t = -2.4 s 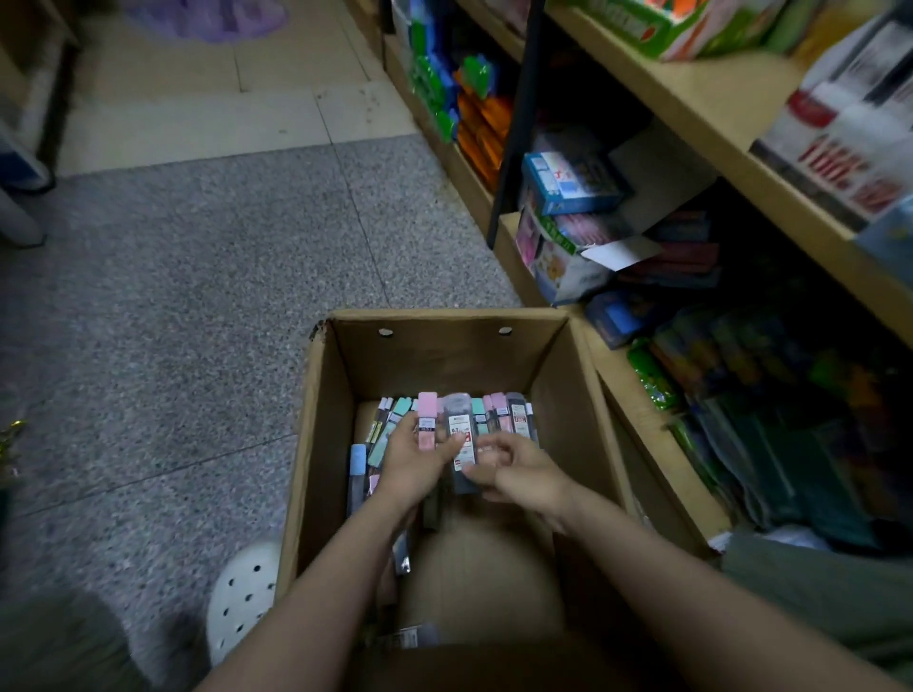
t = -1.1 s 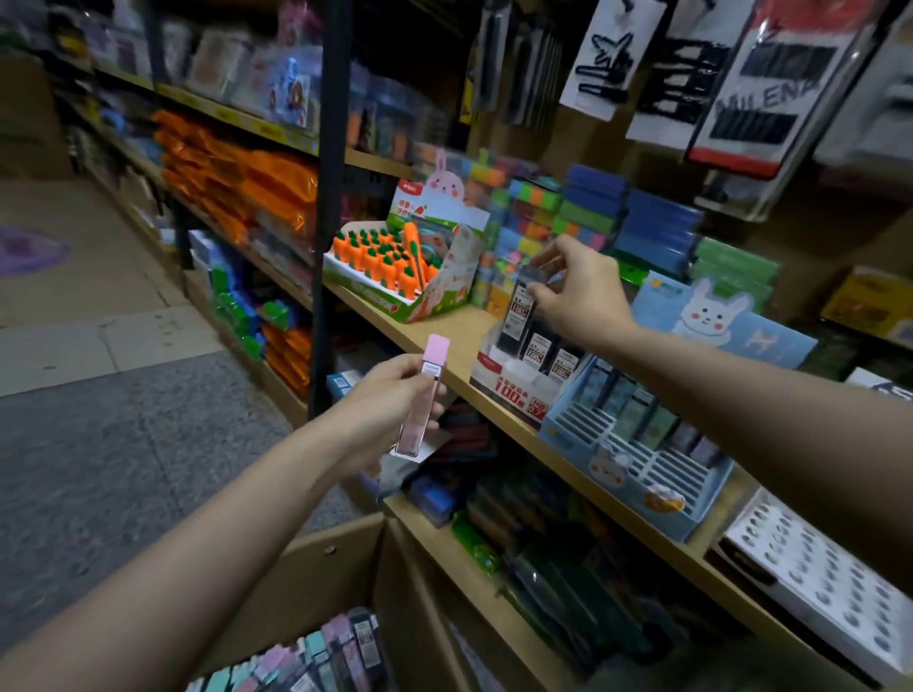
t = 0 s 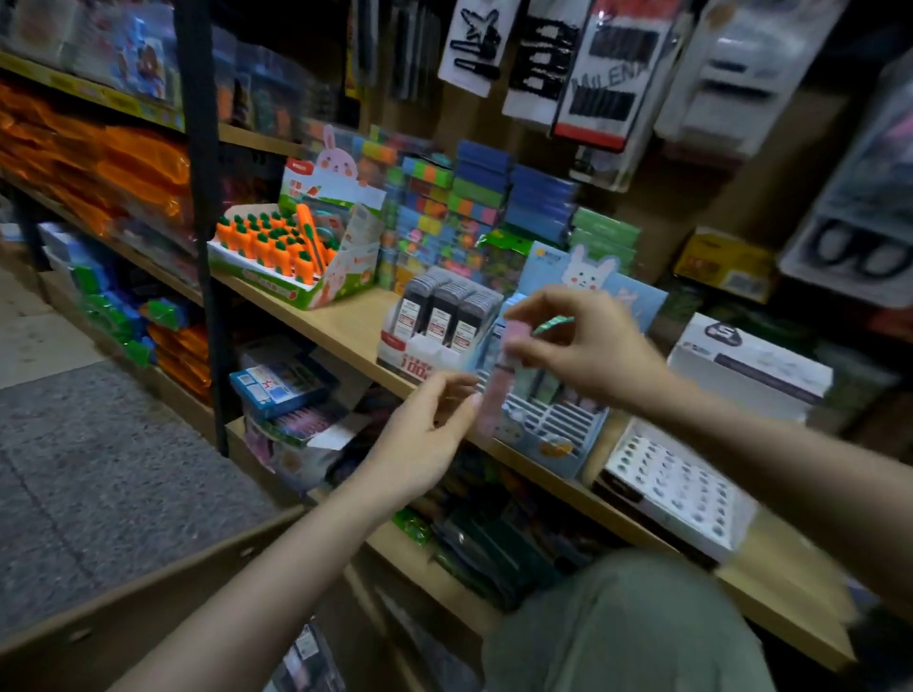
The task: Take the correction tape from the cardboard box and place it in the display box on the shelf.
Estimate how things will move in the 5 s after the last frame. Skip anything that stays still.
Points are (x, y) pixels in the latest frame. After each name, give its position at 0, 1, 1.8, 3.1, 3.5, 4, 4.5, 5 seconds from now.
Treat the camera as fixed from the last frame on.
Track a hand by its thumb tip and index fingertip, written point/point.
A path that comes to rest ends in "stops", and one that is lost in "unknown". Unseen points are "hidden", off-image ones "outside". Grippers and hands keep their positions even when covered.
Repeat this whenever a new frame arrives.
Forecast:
slim pink case: (501, 378) (580, 369) (582, 366) (582, 366) (582, 366) (582, 366) (582, 366) hidden
slim mint green case: hidden hidden hidden outside outside (290, 523) (376, 442) (330, 387)
gray case with white label: hidden hidden hidden outside (278, 650) (356, 482) (427, 416) (449, 304)
left hand: (475, 397)/(485, 382) (490, 451)/(514, 396) (292, 568)/(294, 560) outside outside/(219, 665) (303, 533)/(308, 438) (430, 455)/(415, 383) (367, 372)/(357, 322)
right hand: (506, 343)/(503, 320) (584, 354)/(592, 346) (338, 543)/(335, 544) outside/(263, 671) (283, 679)/(274, 586) (359, 490)/(362, 418) (432, 418)/(450, 359) (459, 274)/(480, 255)

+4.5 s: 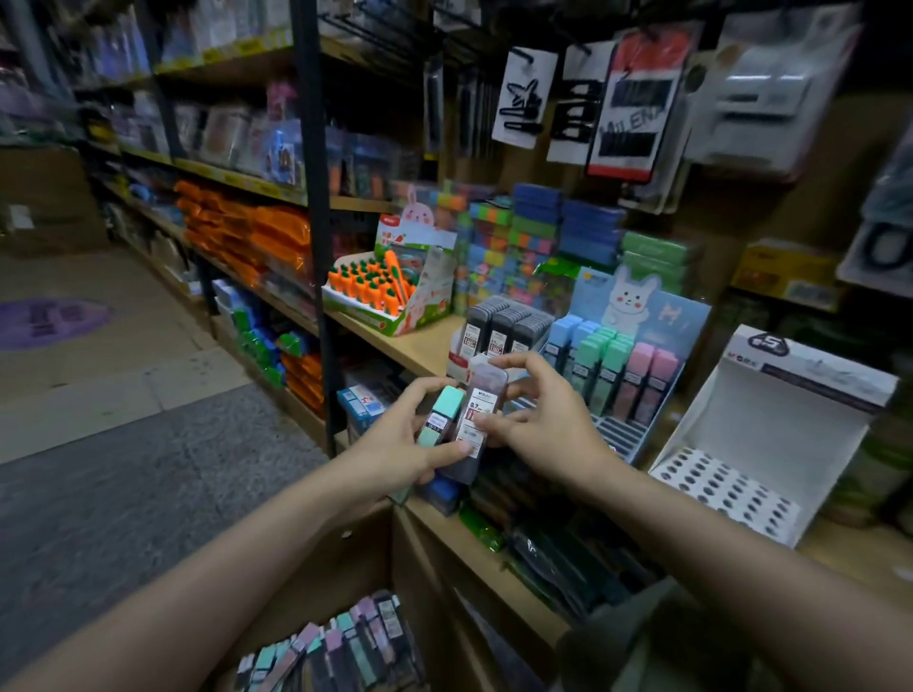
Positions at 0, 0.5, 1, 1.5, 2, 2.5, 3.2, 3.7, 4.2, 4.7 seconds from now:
slim mint green case: (431, 435) (398, 393) (389, 381) (412, 399) (482, 396) (602, 365) (597, 382) hidden hidden hidden
gray case with white label: (475, 418) (494, 326) (470, 319) (468, 338) stops
left hand: (473, 447)/(463, 390) (427, 382)/(421, 343) (399, 379)/(405, 370) (420, 402)/(425, 391) (485, 407)/(490, 391) (538, 470)/(549, 403) (512, 465)/(536, 403) (470, 490)/(477, 465) outside/(294, 689) (301, 683)/(290, 637)
right hand: (475, 418)/(487, 369) (500, 301)/(518, 284) (470, 297)/(481, 283) (468, 323)/(478, 303) (485, 373)/(492, 343) (605, 345)/(620, 322) (594, 374)/(609, 352) (530, 392)/(531, 355) (358, 665)/(365, 639) (357, 667)/(370, 604)

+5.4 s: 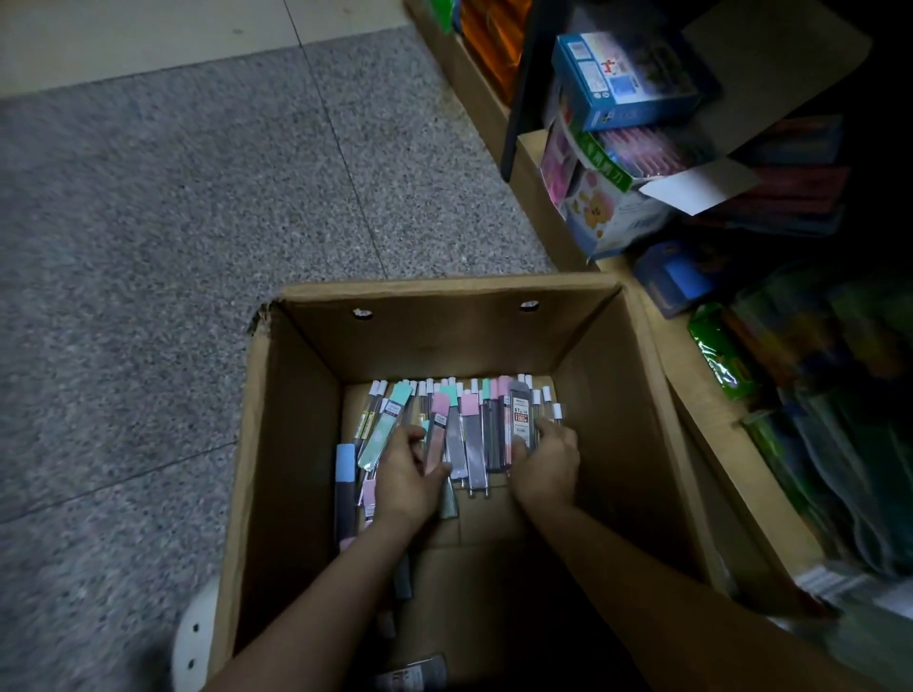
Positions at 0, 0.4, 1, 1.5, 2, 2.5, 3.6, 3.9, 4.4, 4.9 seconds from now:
slim pink case: (435, 432) (426, 428) (431, 419) (450, 390) (785, 262) hidden hidden hidden hidden hidden
gray case with white label: (521, 419) (517, 415) (518, 422) (541, 408) outside hidden hidden hidden hidden hidden
left hand: (451, 463)/(429, 435) (459, 454)/(445, 447) (426, 427)/(444, 434) (450, 402)/(473, 411) (837, 186)/outside unknown
right hand: (519, 435)/(539, 416) (513, 434)/(525, 417) (510, 443)/(528, 415) (522, 458)/(538, 386) unknown

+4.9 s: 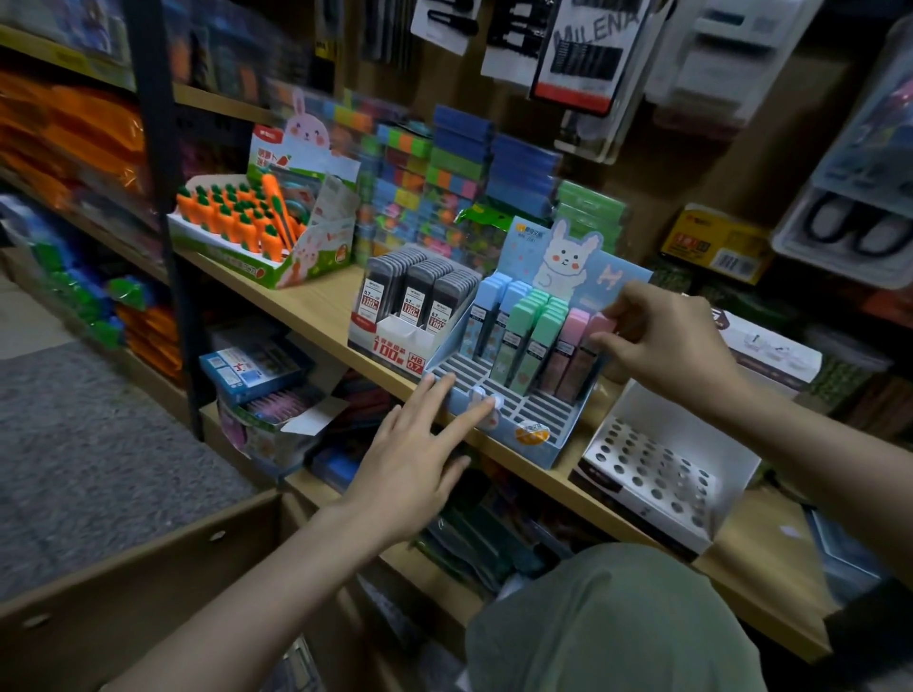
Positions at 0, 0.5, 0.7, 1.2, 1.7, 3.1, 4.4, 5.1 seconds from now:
slim pink case: hidden hidden hidden hidden (243, 649) (243, 649) (253, 636) (308, 542)
slim pink case: hidden hidden hidden hidden outside outside outside (206, 562)
slim pink-capped case: hidden hidden hidden hidden hidden outside outside (180, 541)
left hand: (466, 449)/(492, 388) (459, 454)/(492, 388) (459, 471)/(491, 407) outside outside outside outside (222, 524)/(227, 542)
right hand: (592, 337)/(604, 321) (593, 353)/(606, 339) (587, 340)/(595, 293) (252, 663)/(241, 664) outside outside (258, 672)/(260, 674) (285, 591)/(333, 479)

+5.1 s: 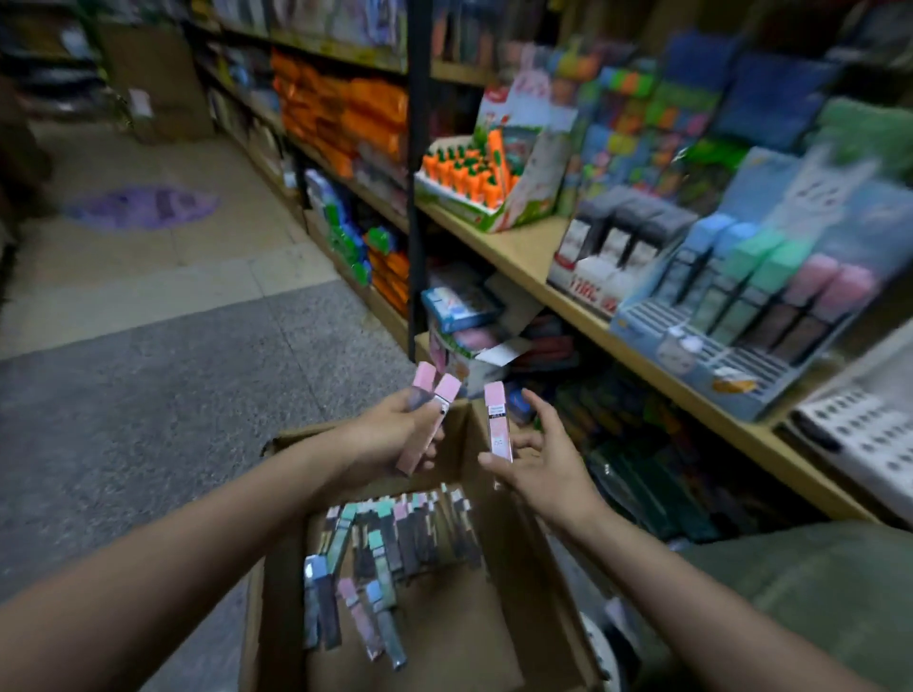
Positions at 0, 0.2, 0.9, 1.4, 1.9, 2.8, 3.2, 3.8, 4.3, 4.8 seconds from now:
slim pink case: (498, 431) (557, 412) (849, 270) (791, 306) (783, 305) hidden hidden (781, 305) (781, 305) hidden
slim pink case: (429, 424) (489, 393) (599, 333) (594, 353) (608, 337) (675, 309) (807, 277) (822, 311) (816, 313) (834, 293)
slim pink-capped case: (417, 402) (471, 375) (570, 331) (566, 353) (574, 346) (595, 351) (585, 359) (600, 356) (606, 350) (630, 321)
left hand: (442, 399)/(444, 413) (501, 366)/(508, 380) (609, 318)/(614, 324) (595, 334)/(610, 327) (615, 346)/(624, 346) (657, 339)/(663, 354) (620, 352)/(629, 335) (609, 349)/(635, 341) (618, 345)/(634, 338) (644, 342)/(642, 306)
right hand: (478, 460)/(520, 390) (523, 437)/(579, 339) (844, 252)/outside (801, 296)/(833, 270) (775, 305)/(803, 285) (687, 299)/(683, 257) (815, 255)/(833, 203) (835, 289)/(844, 262) (814, 312)/(838, 293) (635, 299)/(655, 275)

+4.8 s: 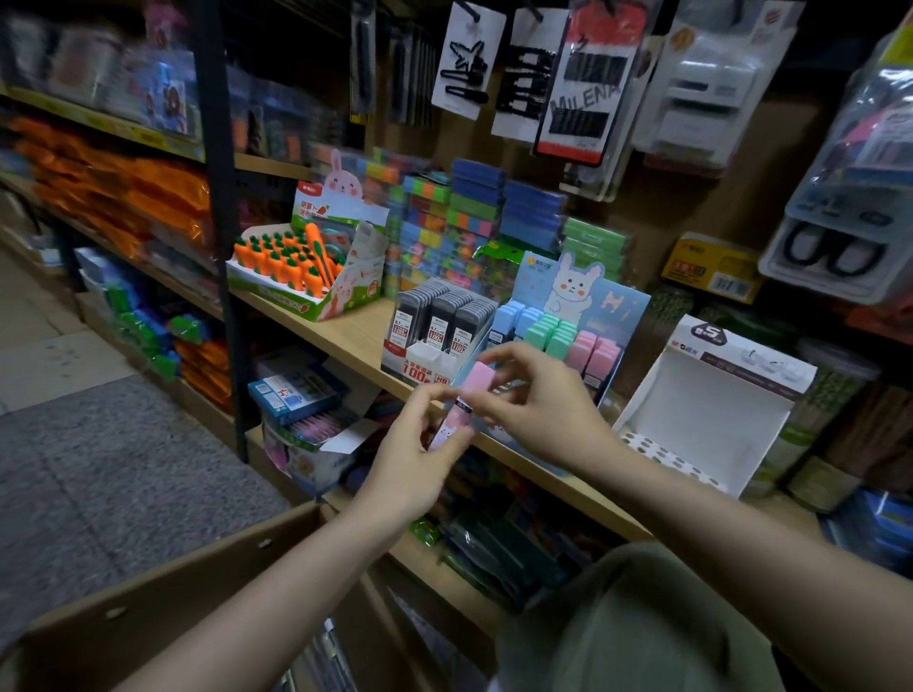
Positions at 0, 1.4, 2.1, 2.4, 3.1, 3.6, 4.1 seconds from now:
brown cardboard box: (242, 621) (242, 621) (242, 621) outside outside outside outside
slim pink-capped case: (461, 408) (568, 377) hidden hidden hidden hidden hidden
left hand: (475, 424)/(468, 392) (490, 456)/(501, 398) outside outside outside outside outside
right hand: (461, 389)/(474, 364) (570, 374)/(580, 353) outside outside outside outside outside

